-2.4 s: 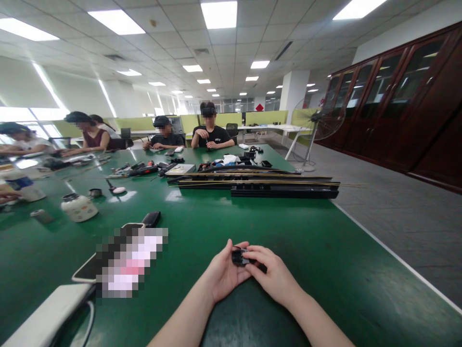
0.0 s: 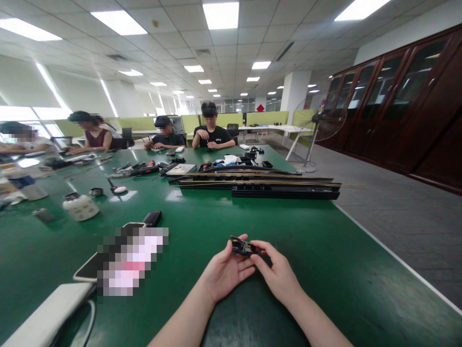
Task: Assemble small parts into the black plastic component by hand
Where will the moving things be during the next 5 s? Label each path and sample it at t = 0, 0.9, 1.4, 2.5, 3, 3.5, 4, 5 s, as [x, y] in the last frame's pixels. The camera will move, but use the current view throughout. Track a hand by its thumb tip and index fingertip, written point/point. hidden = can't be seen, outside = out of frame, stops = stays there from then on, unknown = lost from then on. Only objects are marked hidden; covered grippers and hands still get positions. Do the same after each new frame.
small circuit board with metal connector: [245, 247] [246, 247] [246, 251] [246, 253] [262, 238] [269, 235] [270, 234] hidden
right hand: [254, 256]/[250, 244] [253, 258]/[249, 245] [253, 260]/[247, 250] [254, 257]/[250, 249] [265, 241]/[264, 234] [272, 237]/[270, 233] [273, 237]/[271, 234] [249, 263]/[245, 254]

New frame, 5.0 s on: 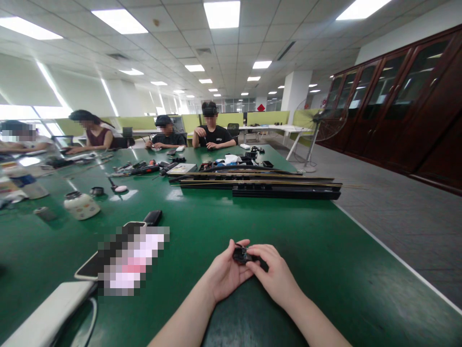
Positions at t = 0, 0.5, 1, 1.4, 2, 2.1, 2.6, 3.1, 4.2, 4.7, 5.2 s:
small circuit board with metal connector: hidden hidden hidden [245, 254] [247, 249] [247, 248] [244, 253] [244, 254] hidden [247, 255] [258, 243]
left hand: [235, 240]/[247, 243] [237, 241]/[248, 244] [237, 241]/[249, 247] [234, 239]/[246, 241] [239, 247]/[247, 238] [242, 256]/[246, 239] [250, 270]/[250, 242] [251, 270]/[248, 239] [254, 270]/[254, 252] stops
right hand: [250, 263]/[246, 253] [251, 266]/[244, 259] [250, 267]/[244, 260] [252, 264]/[248, 245] [255, 257]/[252, 243] [255, 256]/[253, 243] [252, 262]/[248, 248] [251, 263]/[247, 250] [250, 266]/[244, 257] [252, 261]/[246, 251] [259, 246]/[257, 241]

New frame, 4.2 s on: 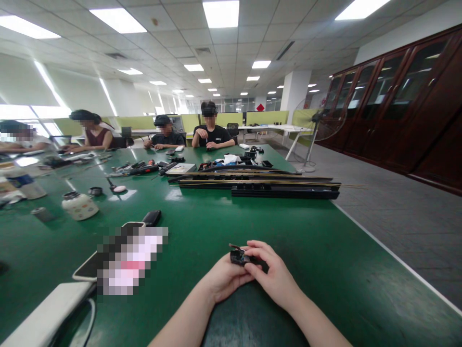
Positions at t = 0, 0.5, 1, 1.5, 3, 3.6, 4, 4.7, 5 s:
small circuit board with metal connector: hidden [246, 255] [256, 243] [262, 239] hidden hidden [246, 250] stops
left hand: [253, 269]/[252, 252] [253, 269]/[253, 251] [252, 270]/[252, 249] [252, 271]/[252, 249] [253, 270]/[252, 252] [250, 271]/[251, 253] [239, 259]/[248, 239] [238, 245]/[248, 241] [235, 243]/[248, 241]
right hand: [249, 265]/[243, 256] [251, 260]/[245, 251] [258, 246]/[256, 240] [267, 241]/[264, 236] [247, 266]/[241, 257] [250, 270]/[240, 256] [253, 263]/[247, 246] [252, 263]/[245, 258] [253, 262]/[246, 248]

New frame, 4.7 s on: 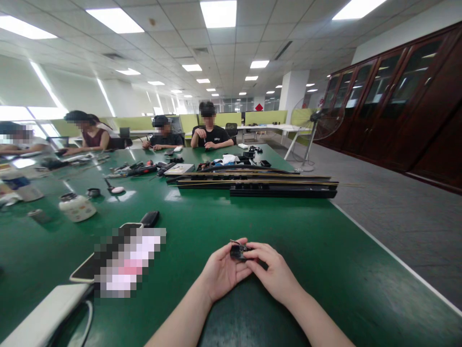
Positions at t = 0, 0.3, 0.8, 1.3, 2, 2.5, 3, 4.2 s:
small circuit board with metal connector: [242, 251] [242, 252] [243, 247] [245, 250] hidden hidden [245, 251] [264, 237]
right hand: [250, 262]/[242, 257] [250, 262]/[243, 248] [252, 256]/[246, 243] [249, 261]/[244, 246] [248, 264]/[242, 255] [247, 265]/[242, 257] [250, 255]/[247, 247] [266, 237]/[264, 235]

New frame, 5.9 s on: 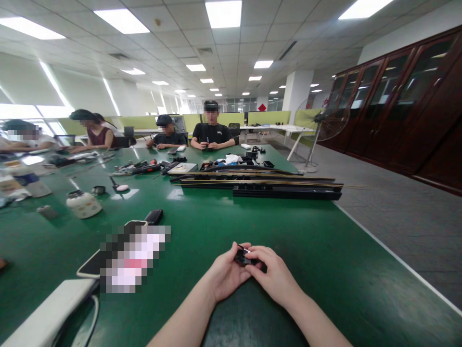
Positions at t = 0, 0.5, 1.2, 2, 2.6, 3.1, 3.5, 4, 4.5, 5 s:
right hand: [248, 267]/[244, 259] [250, 267]/[243, 256] [252, 266]/[246, 246] [250, 265]/[247, 247] [251, 265]/[246, 248] [251, 265]/[245, 252] [251, 266]/[245, 252] [251, 267]/[244, 257] [251, 265]/[244, 256] [254, 253]/[253, 246]

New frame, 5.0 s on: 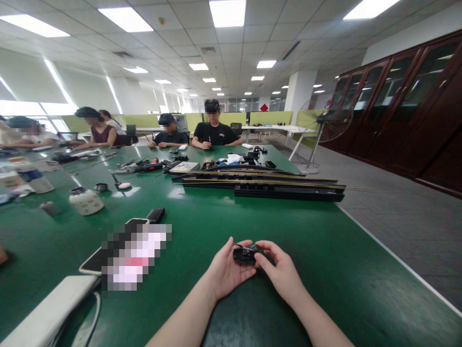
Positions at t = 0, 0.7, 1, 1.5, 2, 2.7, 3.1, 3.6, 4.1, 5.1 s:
small circuit board with metal connector: [252, 249] [264, 239] [269, 237] [272, 237] [271, 238] hidden hidden hidden hidden [246, 257]
right hand: [256, 253]/[255, 246] [267, 243]/[265, 236] [272, 240]/[270, 235] [275, 239]/[273, 236] [274, 239]/[273, 237] [250, 265]/[244, 257] stops

